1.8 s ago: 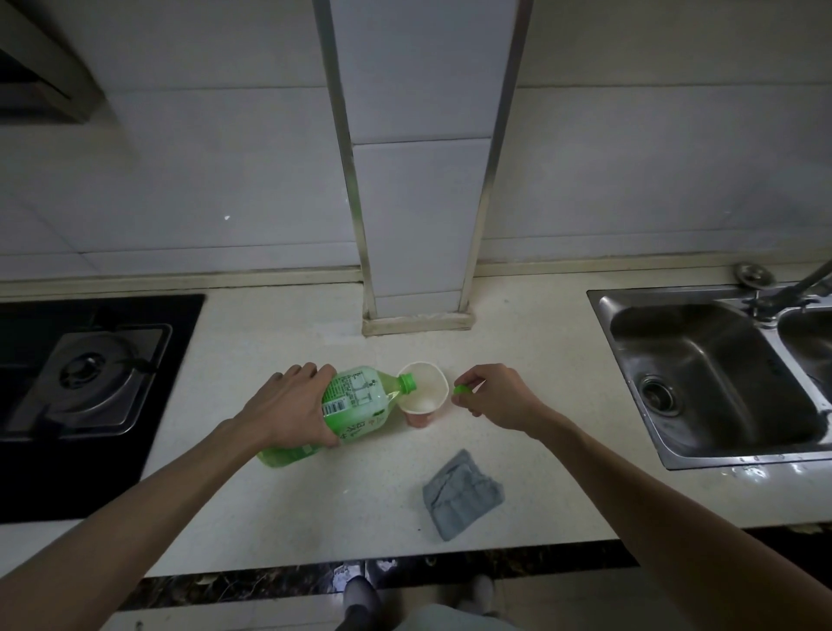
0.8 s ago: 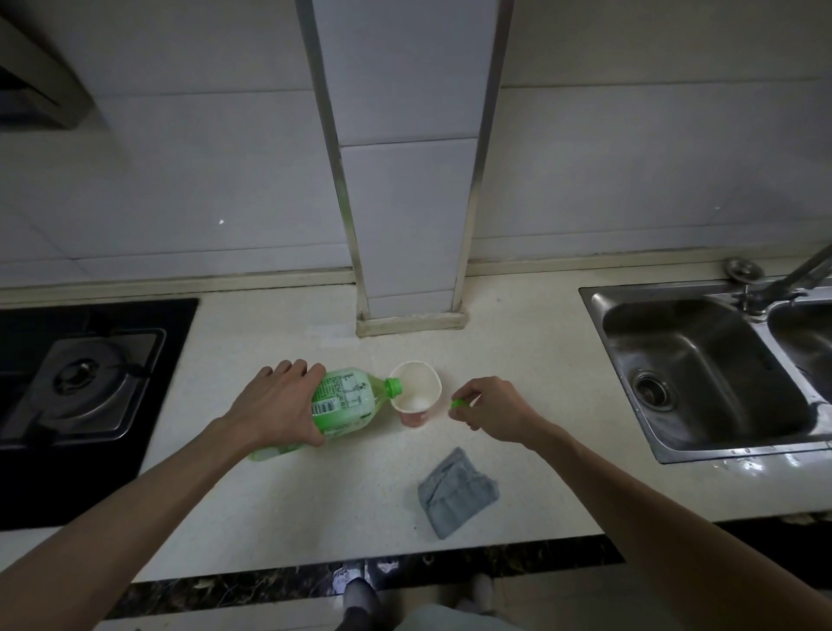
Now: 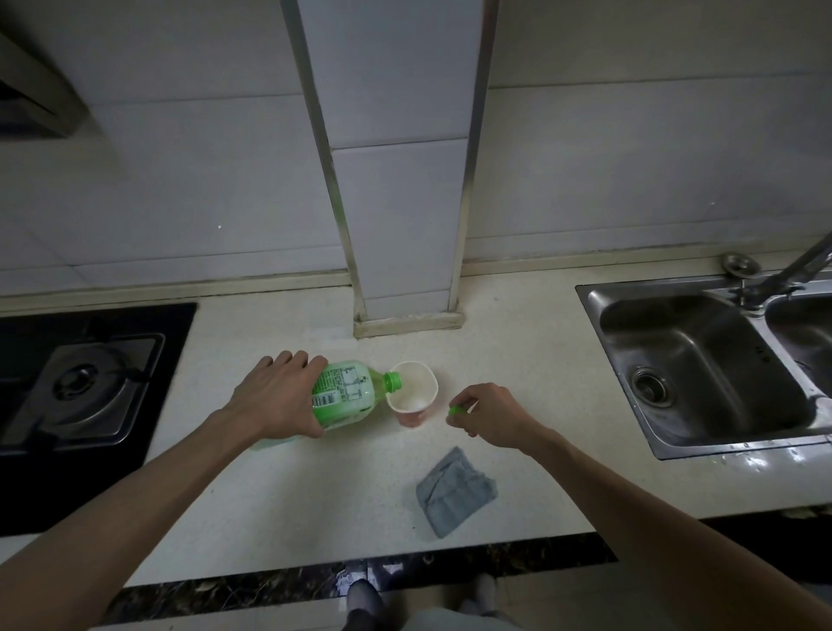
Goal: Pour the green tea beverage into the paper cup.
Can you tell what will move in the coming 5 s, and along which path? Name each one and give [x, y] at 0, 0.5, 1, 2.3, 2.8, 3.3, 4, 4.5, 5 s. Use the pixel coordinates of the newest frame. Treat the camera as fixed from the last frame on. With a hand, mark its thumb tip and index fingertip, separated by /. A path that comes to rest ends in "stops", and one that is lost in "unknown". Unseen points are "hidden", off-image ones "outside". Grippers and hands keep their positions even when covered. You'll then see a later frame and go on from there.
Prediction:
green tea bottle: [324, 401] [324, 399] [322, 396] [315, 392] [318, 391] [316, 387] [319, 385] stops
left hand: [331, 424]/[328, 361] [333, 423]/[328, 359] [332, 419]/[329, 358] [322, 415]/[322, 354] [324, 415]/[324, 354] [324, 411]/[325, 350] [326, 409]/[328, 345] stops

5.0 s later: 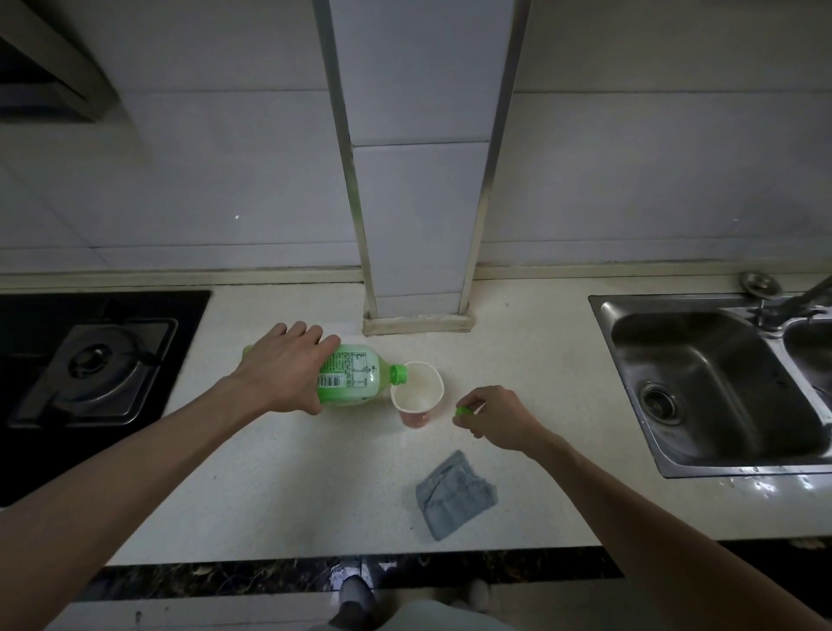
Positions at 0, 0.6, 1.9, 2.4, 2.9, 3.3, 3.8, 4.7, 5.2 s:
green tea bottle: [326, 375] [328, 373] [335, 391] [300, 397] [269, 399] [266, 386] [289, 368] [282, 365] [259, 372]
green bottle cap: [463, 411] [462, 414] [414, 345] [363, 318] [333, 323] [328, 331] hidden hidden hidden
left hand: [330, 398]/[339, 339] [330, 397]/[341, 336] [342, 427]/[332, 355] [307, 431]/[305, 367] [280, 433]/[271, 364] [272, 428]/[264, 349] [290, 408]/[292, 331] [275, 401]/[294, 337] [254, 410]/[271, 347]
right hand: [457, 416]/[462, 409] [456, 419]/[461, 411] [414, 351]/[412, 333] [360, 326]/[359, 310] [324, 298]/[335, 315] [310, 295]/[342, 340] [320, 272]/[376, 310] [317, 273]/[371, 313] [297, 270]/[349, 312]

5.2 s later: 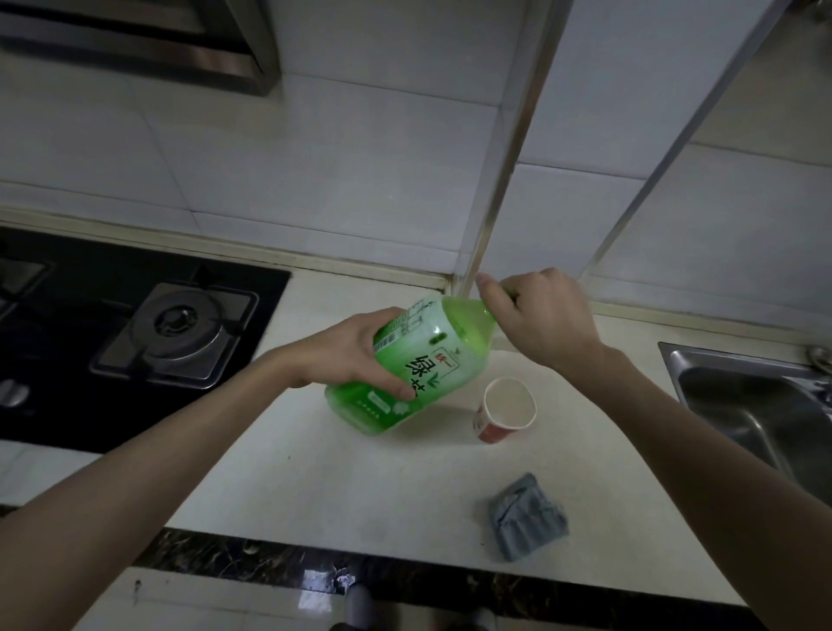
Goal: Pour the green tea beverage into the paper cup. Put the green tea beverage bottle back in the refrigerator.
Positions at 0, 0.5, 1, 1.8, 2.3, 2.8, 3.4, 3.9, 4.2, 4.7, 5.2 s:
green tea bottle: [413, 363] [417, 353] [421, 360] [365, 407] outside hidden hidden hidden hidden hidden hidden
green bottle cap: hidden hidden hidden [325, 286] outside hidden hidden hidden hidden hidden hidden
left hand: [410, 400]/[423, 340] [427, 393]/[418, 316] [433, 400]/[406, 327] [409, 428]/[337, 394] outside unknown
right hand: [480, 272]/[525, 320] [488, 262]/[521, 307] [476, 265]/[499, 299] [426, 403]/[400, 373] outside outside unknown

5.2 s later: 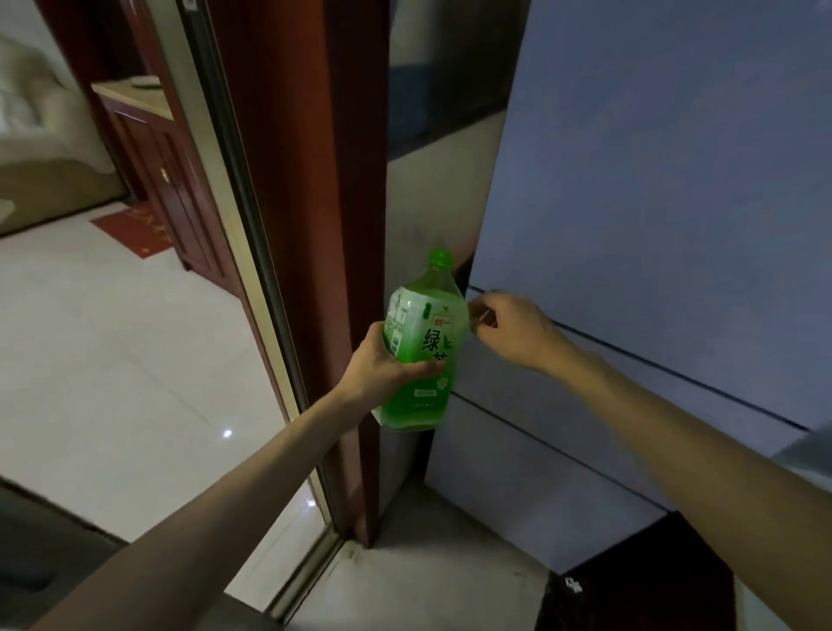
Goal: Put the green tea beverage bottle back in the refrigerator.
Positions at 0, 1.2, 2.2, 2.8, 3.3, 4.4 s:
green tea bottle: [422, 349] [390, 343] [400, 424] [576, 437] [731, 424] [774, 178]
green bottle cap: [441, 259] [394, 257] [423, 324] [659, 318] outside outside
upper refrigerator door: [676, 182] [524, 212] [791, 388] outside outside outside
left hand: [441, 368]/[403, 333] [409, 365]/[362, 336] [412, 472]/[393, 398] [597, 489]/[570, 406] [771, 478]/[718, 399] [812, 201]/[759, 162]
right hand: [475, 320]/[470, 313] [445, 264]/[442, 254] [473, 451]/[499, 441] [685, 428]/[706, 427] [790, 458]/[814, 468] [829, 184]/outside

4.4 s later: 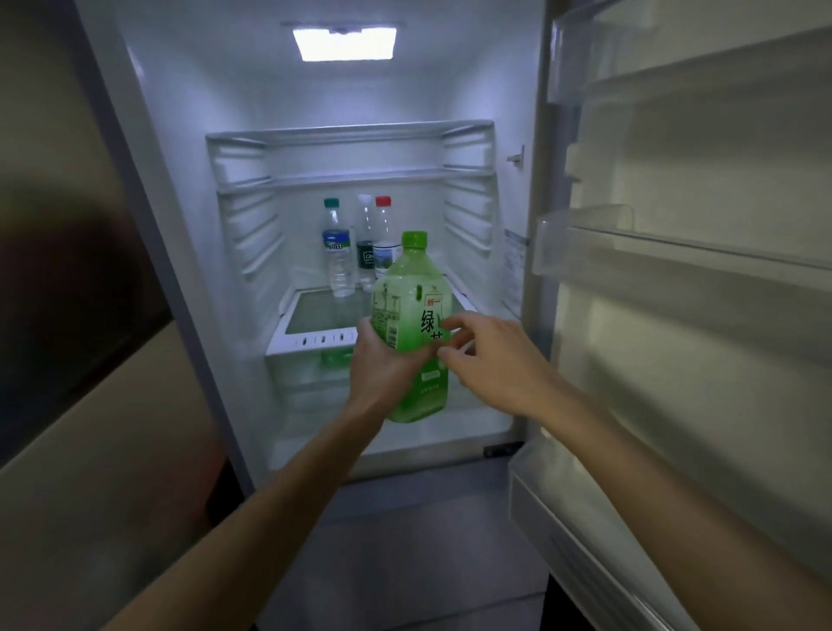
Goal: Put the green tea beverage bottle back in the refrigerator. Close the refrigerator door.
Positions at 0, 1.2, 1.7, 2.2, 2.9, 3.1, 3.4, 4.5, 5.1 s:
green tea bottle: [412, 333] [428, 261] [437, 245] stops
green bottle cap: [415, 239] [425, 207] [432, 203] stops
left hand: [444, 345]/[396, 322] [442, 276]/[422, 264] [438, 282]/[426, 275] [428, 297]/[433, 294] [457, 318]/[456, 315] [450, 329]/[446, 329] [435, 365]/[428, 363] outside outside
right hand: [440, 344]/[438, 318] [427, 258]/[435, 243] [417, 251]/[423, 244] [427, 262]/[429, 260] [458, 277]/[461, 289] [464, 299]/[467, 305] [465, 344]/[468, 345] outside outside

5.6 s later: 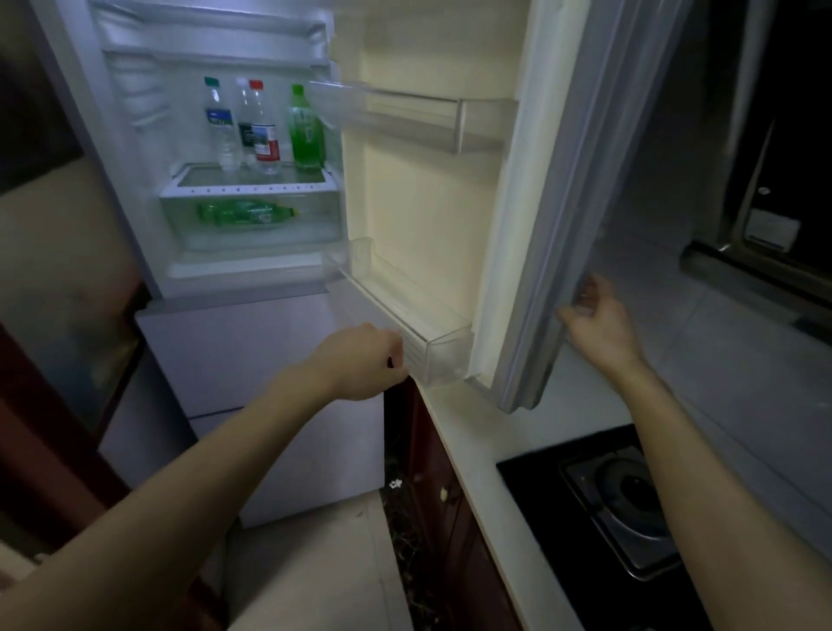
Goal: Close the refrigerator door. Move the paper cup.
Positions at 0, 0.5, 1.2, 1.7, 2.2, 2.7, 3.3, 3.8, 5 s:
upper refrigerator door: [474, 195] [426, 222] [264, 186] [229, 160] [200, 140] [208, 132] [164, 128] [164, 128] hidden
left hand: [408, 363]/[396, 360] [337, 389]/[327, 382] [160, 366]/[137, 333] [117, 319]/[99, 304] [113, 296]/[103, 282] [140, 277]/[126, 274] [172, 254]/[163, 253] [312, 307]/[311, 310] outside
right hand: [561, 309]/[572, 279] [493, 300]/[480, 304] [228, 288]/[202, 298] [146, 265]/[137, 272] [126, 222]/[124, 203] [153, 205]/[143, 188] [176, 209]/[177, 202] [377, 301]/[380, 314] unknown

